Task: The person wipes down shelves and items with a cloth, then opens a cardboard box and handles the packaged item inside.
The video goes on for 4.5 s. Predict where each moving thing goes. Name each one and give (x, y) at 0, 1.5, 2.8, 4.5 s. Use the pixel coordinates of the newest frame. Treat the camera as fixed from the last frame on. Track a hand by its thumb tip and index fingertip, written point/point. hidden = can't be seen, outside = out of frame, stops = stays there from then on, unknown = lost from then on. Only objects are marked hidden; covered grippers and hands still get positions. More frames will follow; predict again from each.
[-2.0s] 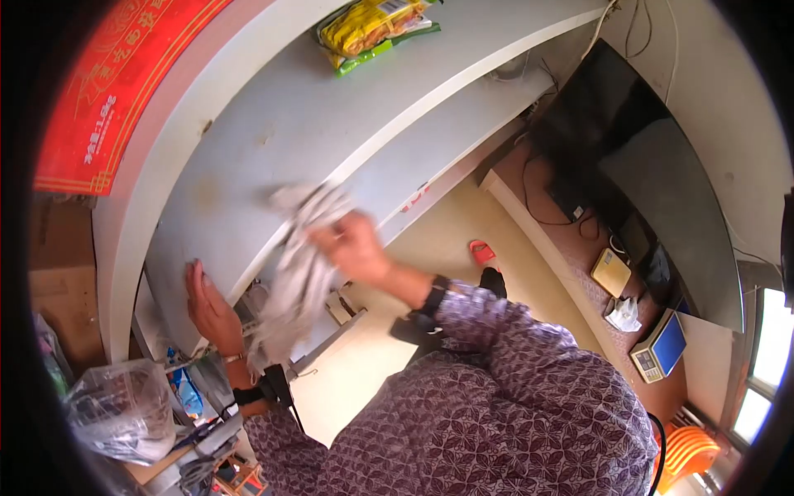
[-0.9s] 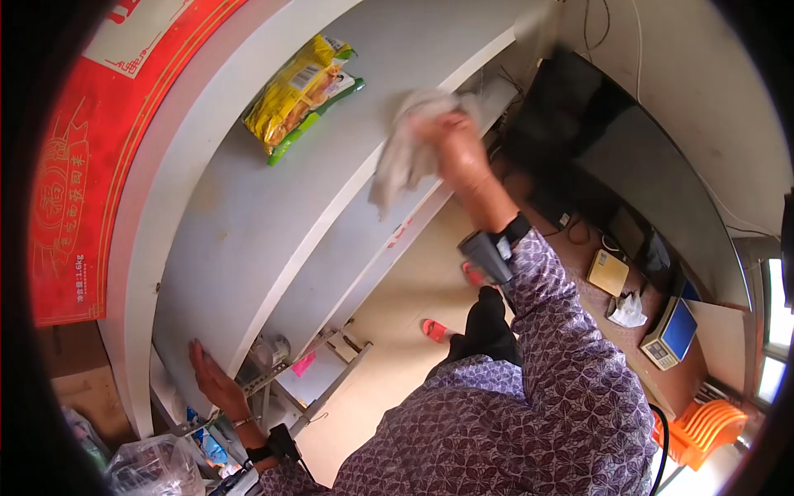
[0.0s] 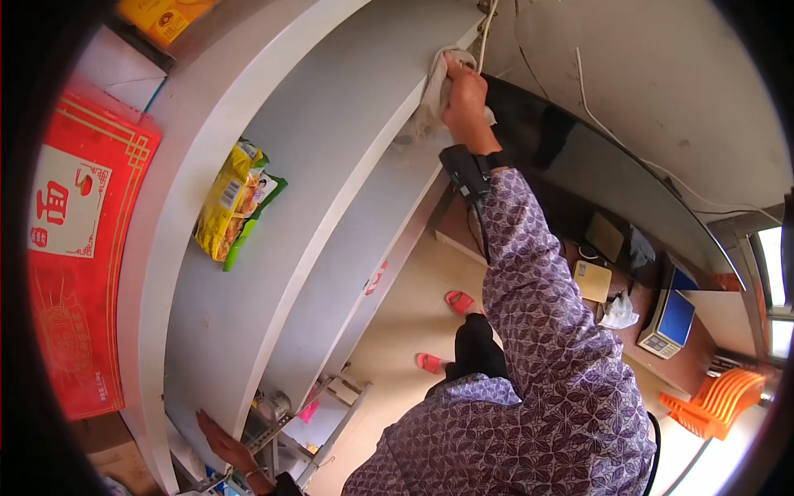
beige cleaning cloth: (437, 87) (387, 139) (367, 180) (407, 223)
right hand: (444, 60)/(439, 67) (408, 110)/(392, 115) (383, 154)/(363, 148) (380, 246)/(384, 247)

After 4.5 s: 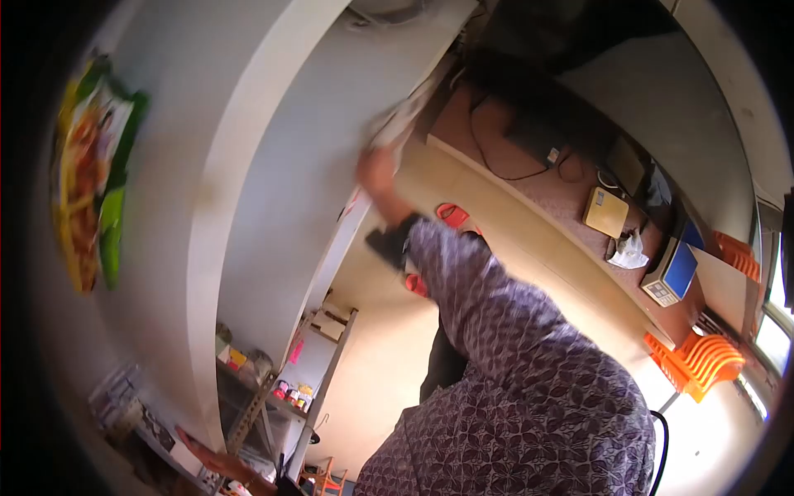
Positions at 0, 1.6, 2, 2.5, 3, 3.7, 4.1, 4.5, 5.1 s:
beige cleaning cloth: (395, 126) (459, 26) (437, 78) (322, 292) (332, 231) (291, 301) (275, 246) (260, 335) (228, 312)
small clear round jar: (256, 366) (256, 366) (256, 366) (256, 366) (256, 366) (238, 366) (234, 356) (297, 372) (303, 379)
right hand: (358, 160)/(364, 160) (432, 28)/(441, 34) (430, 70)/(421, 80) (312, 276)/(321, 280) (341, 251)/(332, 240) (305, 319)/(299, 321) (276, 263)/(274, 250) (275, 354)/(269, 348) (232, 325)/(229, 318)

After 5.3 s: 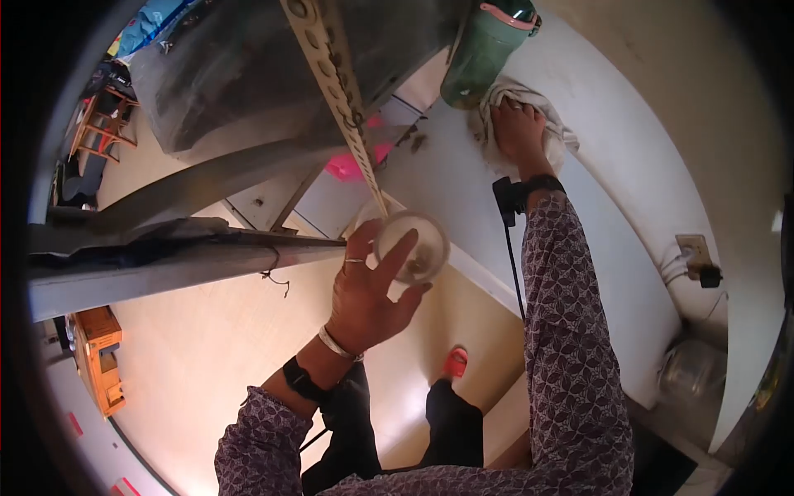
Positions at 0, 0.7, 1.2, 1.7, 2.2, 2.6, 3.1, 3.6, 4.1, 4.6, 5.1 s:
beige cleaning cloth: (519, 118) (577, 217) (551, 259) (411, 203) (497, 327) (406, 225) (466, 176) (436, 179) (423, 207) (413, 219) (414, 222)
small clear round jar: (412, 248) (425, 134) (434, 125) (434, 125) (434, 125) (434, 125) hidden hidden hidden hidden hidden
left hand: (417, 285)/(413, 235) (445, 168)/(432, 121) (441, 303)/(444, 264) (392, 453)/(387, 444) (408, 452)/(405, 447) (417, 440)/(413, 435) (424, 422)/(422, 418) (422, 421)/(419, 418) (422, 426)/(418, 421) stops
right hand: (498, 119)/(499, 112) (564, 227)/(572, 212) (521, 283)/(525, 272) (417, 247)/(411, 239) (484, 322)/(488, 319) (407, 231)/(405, 214) (461, 184)/(462, 171) (427, 182)/(425, 169) (414, 220)/(407, 209) (413, 232)/(405, 221) (416, 236)/(409, 224)

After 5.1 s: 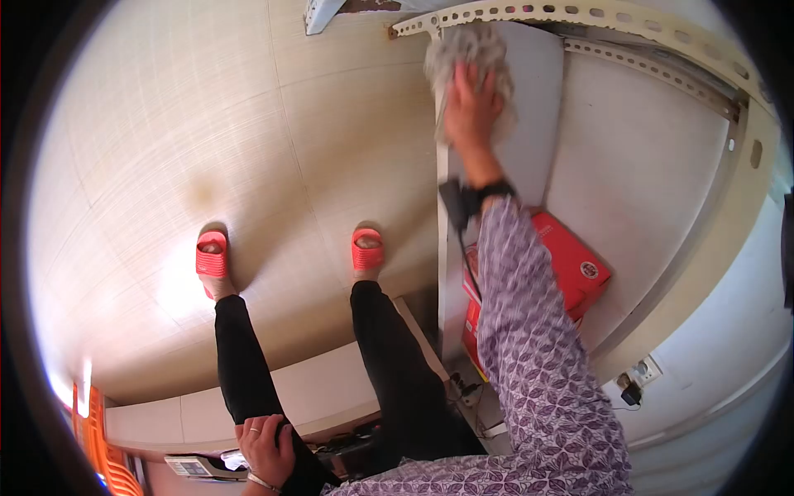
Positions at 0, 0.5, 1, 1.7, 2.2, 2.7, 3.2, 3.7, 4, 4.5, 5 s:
beige cleaning cloth: (469, 72) (475, 62) (554, 110) (504, 130) (526, 107) (450, 189) (447, 126) (459, 86) (500, 172) (537, 116) (480, 199)
right hand: (448, 90)/(458, 68) (447, 58)/(456, 35) (543, 107)/(556, 100) (479, 144)/(497, 122) (505, 94)/(507, 86) (443, 224)/(435, 204) (440, 170)/(435, 152) (448, 84)/(462, 60) (484, 180)/(507, 174) (530, 113)/(540, 101) (451, 218)/(467, 200)

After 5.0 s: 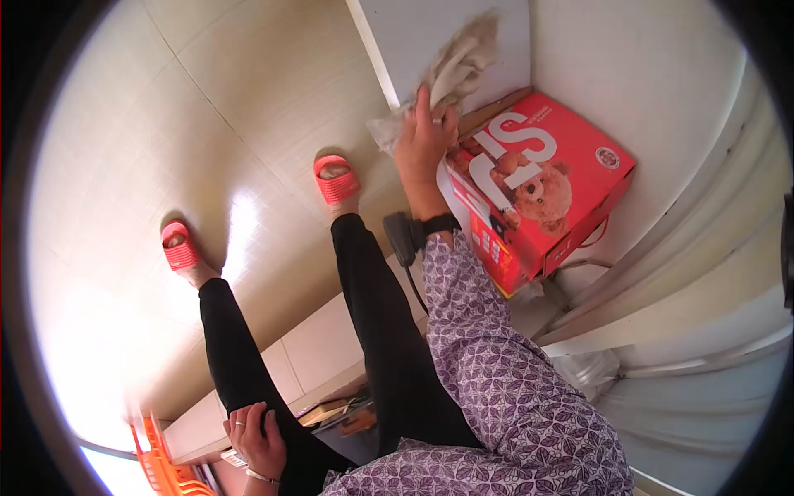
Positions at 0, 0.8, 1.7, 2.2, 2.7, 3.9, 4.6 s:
beige cleaning cloth: (440, 84) (448, 217) (457, 144) (462, 87) (526, 62) (467, 111) (501, 122)
red gift box with teddy bear print: (536, 184) (536, 184) (594, 110) (550, 37) stops
left hand: (268, 415)/(263, 410) (444, 276)/(454, 230) (626, 182)/(649, 122) (346, 84)/(339, 16) (339, 305)/(332, 287) (322, 293)/(318, 275) (327, 298)/(320, 281)
right hand: (409, 117)/(422, 89) (475, 216)/(471, 205) (530, 152)/(533, 136) (450, 108)/(458, 85) (527, 69)/(543, 59) (452, 132)/(465, 120) (482, 20)/(490, 13)

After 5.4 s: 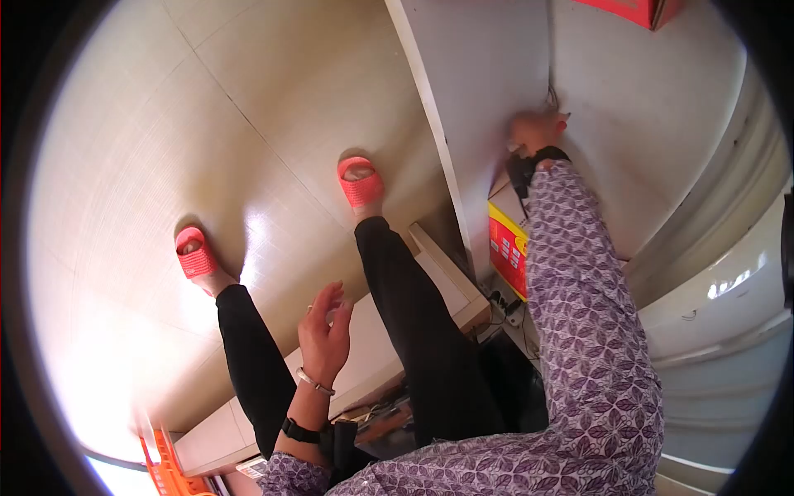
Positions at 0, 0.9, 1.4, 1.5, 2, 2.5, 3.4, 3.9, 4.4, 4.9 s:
beige cleaning cloth: (543, 114) (470, 133) (461, 226) (488, 184) (472, 222) (461, 240) (459, 242) (475, 246) (498, 282) (493, 280)
red and yellow cardboard box with open flap: (510, 242) (510, 242) (510, 242) (510, 242) (510, 242) (510, 242) (543, 229) (549, 244) (545, 238) (553, 248)
left hand: (345, 304)/(338, 286) (343, 312)/(337, 290) (343, 336)/(336, 318) (350, 338)/(344, 321) (368, 334)/(362, 320) (361, 338)/(354, 324) (542, 257)/(541, 232) (512, 237)/(504, 223) (538, 261)/(540, 248) (542, 258)/(545, 246)
right hand: (520, 131)/(524, 126) (436, 169)/(438, 142) (468, 232)/(480, 218) (471, 202)/(487, 185) (462, 247)/(466, 228) (461, 244)/(462, 244) (478, 264)/(479, 259) (479, 258)/(485, 244) (506, 274)/(505, 266) (512, 286)/(514, 277)

